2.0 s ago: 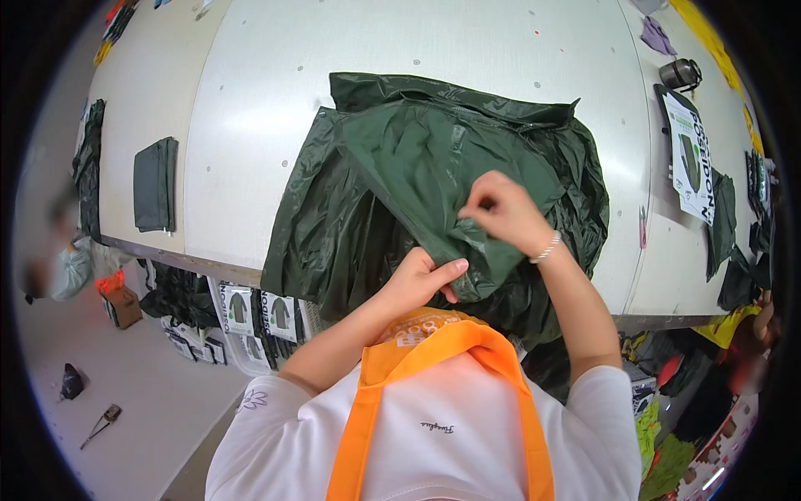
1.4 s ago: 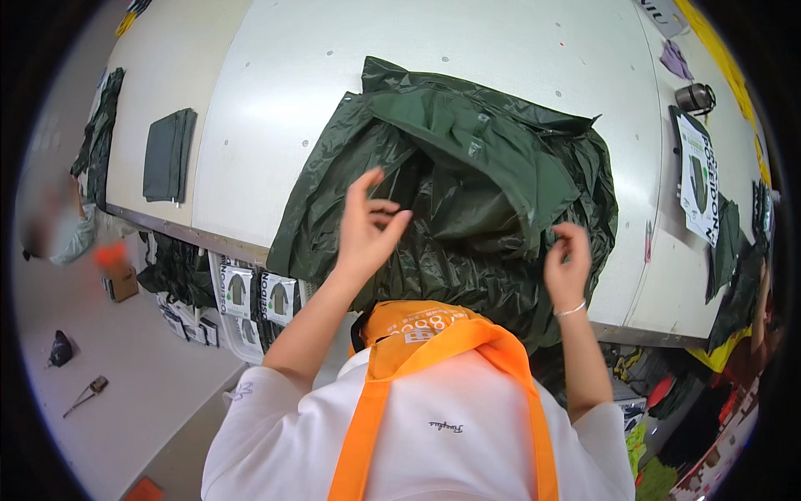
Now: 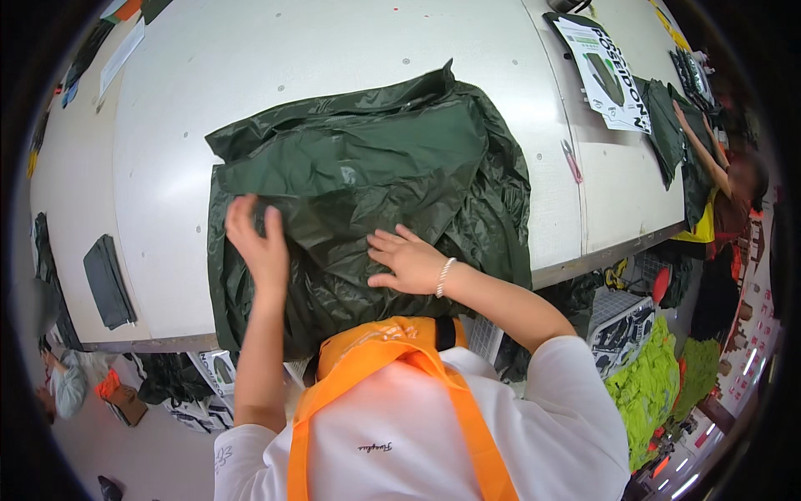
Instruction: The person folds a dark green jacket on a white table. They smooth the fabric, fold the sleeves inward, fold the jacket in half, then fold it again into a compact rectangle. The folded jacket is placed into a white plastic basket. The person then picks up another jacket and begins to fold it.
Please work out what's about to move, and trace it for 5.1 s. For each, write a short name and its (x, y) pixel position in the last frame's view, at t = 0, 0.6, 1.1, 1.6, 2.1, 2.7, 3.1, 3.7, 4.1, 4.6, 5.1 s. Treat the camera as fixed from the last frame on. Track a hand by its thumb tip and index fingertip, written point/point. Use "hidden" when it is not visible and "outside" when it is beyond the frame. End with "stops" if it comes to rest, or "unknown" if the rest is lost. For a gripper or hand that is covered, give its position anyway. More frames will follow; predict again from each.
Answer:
dark green jacket: (369, 213) (334, 214) (318, 221) (307, 221) stops
pink thread snips: (572, 162) (578, 143) (291, 114) (292, 127) (288, 131) (297, 126) (305, 119) (305, 127) (285, 140) (289, 137) (288, 146)
left hand: (275, 217)/(258, 206) (228, 155)/(226, 155) (267, 155)/(262, 148) (274, 147)/(271, 143) (273, 146)/(272, 144) (284, 144)/(286, 145) (283, 144)/(283, 147) (278, 150)/(275, 146) (279, 151)/(274, 146) (278, 156)/(273, 153) (277, 159)/(272, 154)
right hand: (381, 265)/(377, 245) (569, 147)/(574, 145) (286, 119)/(292, 142) (283, 138)/(293, 143) (281, 137)/(288, 136) (291, 137)/(297, 136) (298, 130)/(306, 126) (315, 127)/(326, 129) (300, 140)/(311, 141) stops

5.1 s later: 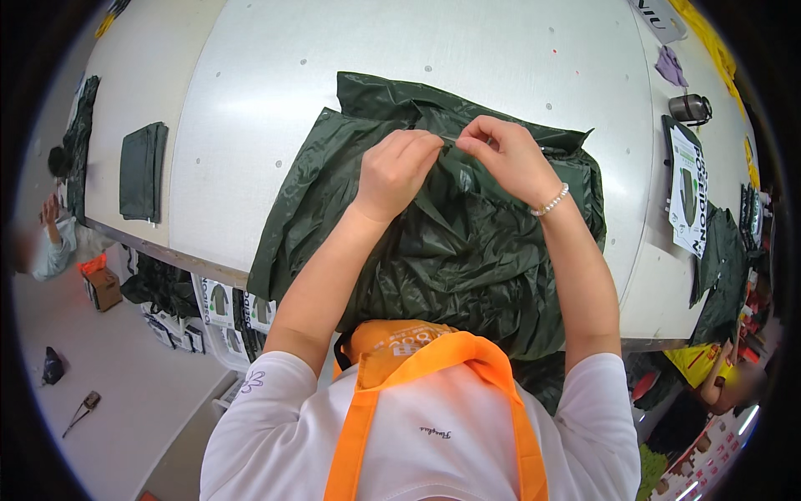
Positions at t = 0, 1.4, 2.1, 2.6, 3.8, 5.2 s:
dark green jacket: (436, 219) (447, 229) (441, 223) (437, 229) (429, 224) (456, 206)
pink thread snips: (456, 142) (630, 257) stops
left hand: (429, 144)/(432, 139) (326, 168)/(298, 160) (452, 208)/(471, 188) (453, 195)/(455, 188) (450, 203)/(455, 187) (433, 83)/(428, 80)
right hand: (462, 143)/(468, 143) (551, 221)/(551, 229) (459, 235)/(459, 211) (461, 211)/(473, 213) (463, 184)/(466, 181) (472, 143)/(472, 139)

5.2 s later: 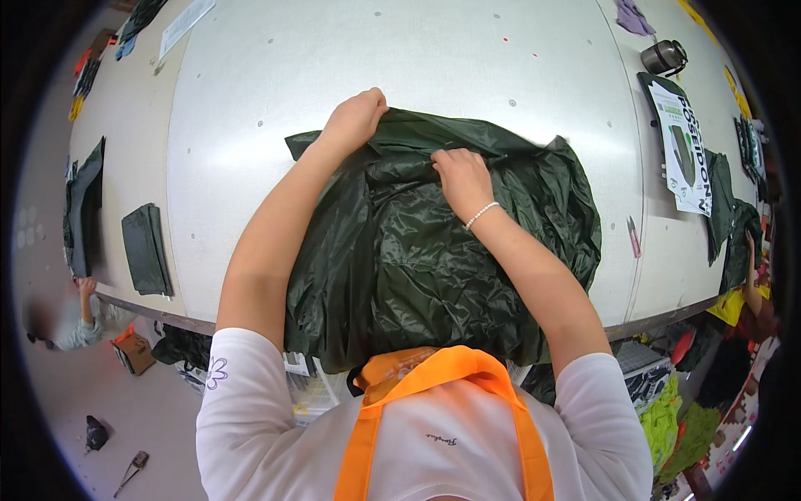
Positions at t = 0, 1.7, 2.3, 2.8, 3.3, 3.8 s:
left hand: (387, 113)/(381, 111) (507, 160)/(492, 142) (514, 139)/(499, 141) (503, 133)/(494, 136) (462, 128)/(455, 132) (438, 137)/(430, 140)
right hand: (440, 165)/(439, 160) (514, 140)/(516, 133) (515, 139)/(515, 136) (521, 138)/(524, 133) (520, 138)/(523, 135) (481, 144)/(481, 143)

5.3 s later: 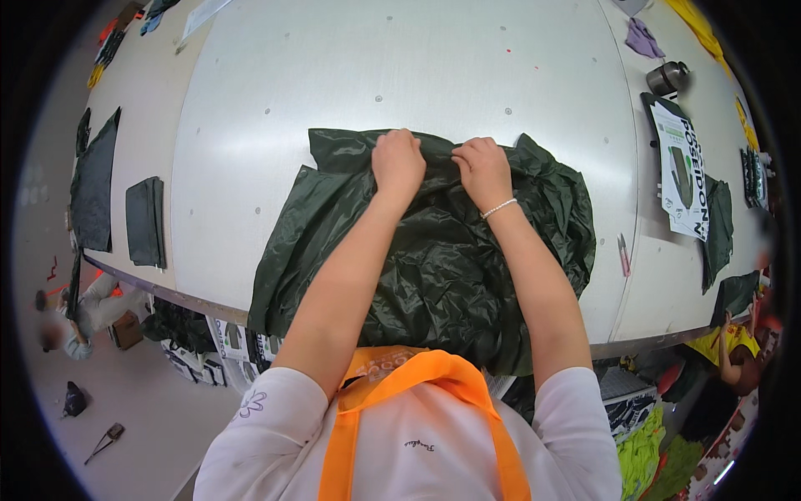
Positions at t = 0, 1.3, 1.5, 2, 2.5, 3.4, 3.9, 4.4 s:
dark green jacket: (428, 248) (425, 275) (424, 306) (399, 336) (380, 333) (374, 343) (370, 346) (371, 350)
pink thread snips: (623, 256) (611, 222) (471, 280) (316, 344) (287, 372) (242, 426) (234, 436) (234, 456)
left hand: (415, 142)/(408, 146) (306, 197)/(304, 191) (322, 225)/(318, 209) (360, 276)/(352, 253) (354, 264)/(357, 251) (317, 278)/(324, 268) (320, 282)/(327, 272) (318, 282)/(325, 280)
right hand: (457, 158)/(456, 154) (606, 214)/(605, 204) (465, 219)/(464, 197) (366, 242)/(366, 242) (353, 250)/(358, 252) (345, 286)/(342, 270) (347, 283)/(344, 272) (345, 291)/(340, 280)

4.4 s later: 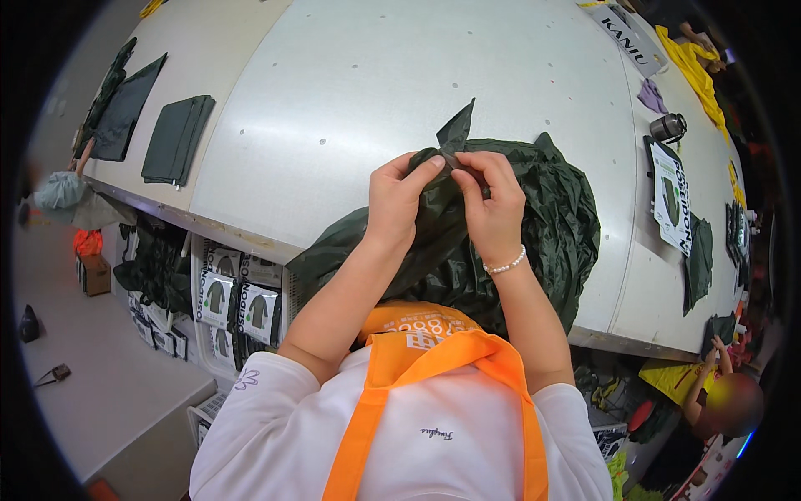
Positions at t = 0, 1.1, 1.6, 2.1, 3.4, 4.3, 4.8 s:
dark green jacket: (463, 235) (462, 238) (456, 245) (504, 221) (513, 439) (536, 469) (547, 320)
pink thread snips: (457, 164) (473, 159) (462, 176) (621, 245) (646, 299) stops
left hand: (436, 160)/(439, 162) (443, 174)/(445, 160) (432, 190)/(449, 171) (429, 131)/(398, 97) outside/(482, 495) outside unknown
right hand: (458, 173)/(463, 158) (485, 169)/(494, 158) (478, 178)/(491, 170) (615, 248)/(621, 242) (489, 319)/(491, 297) unknown

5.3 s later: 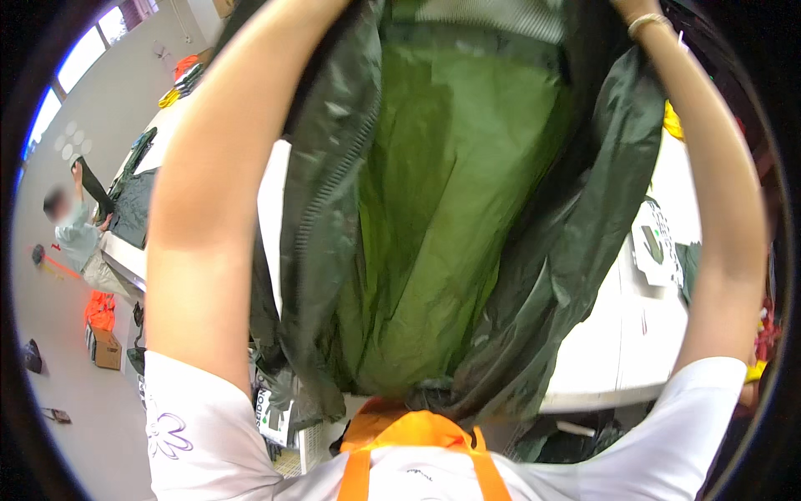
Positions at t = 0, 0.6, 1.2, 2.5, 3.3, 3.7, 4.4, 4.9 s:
dark green jacket: (457, 200) (429, 260) (406, 301) (419, 308) (436, 323) stops
left hand: outside (379, 371)/(362, 340) (315, 301)/(302, 283) (410, 322)/(426, 331) (419, 342)/(423, 343) (448, 344)/(454, 347) (453, 349)/(458, 353) (427, 351)/(432, 354)
right hand: outside (473, 377)/(477, 343) (483, 349)/(493, 328) (421, 322)/(427, 323) (471, 357)/(483, 350) (456, 356)/(461, 356) (448, 379)/(451, 385) (449, 378)/(445, 379)

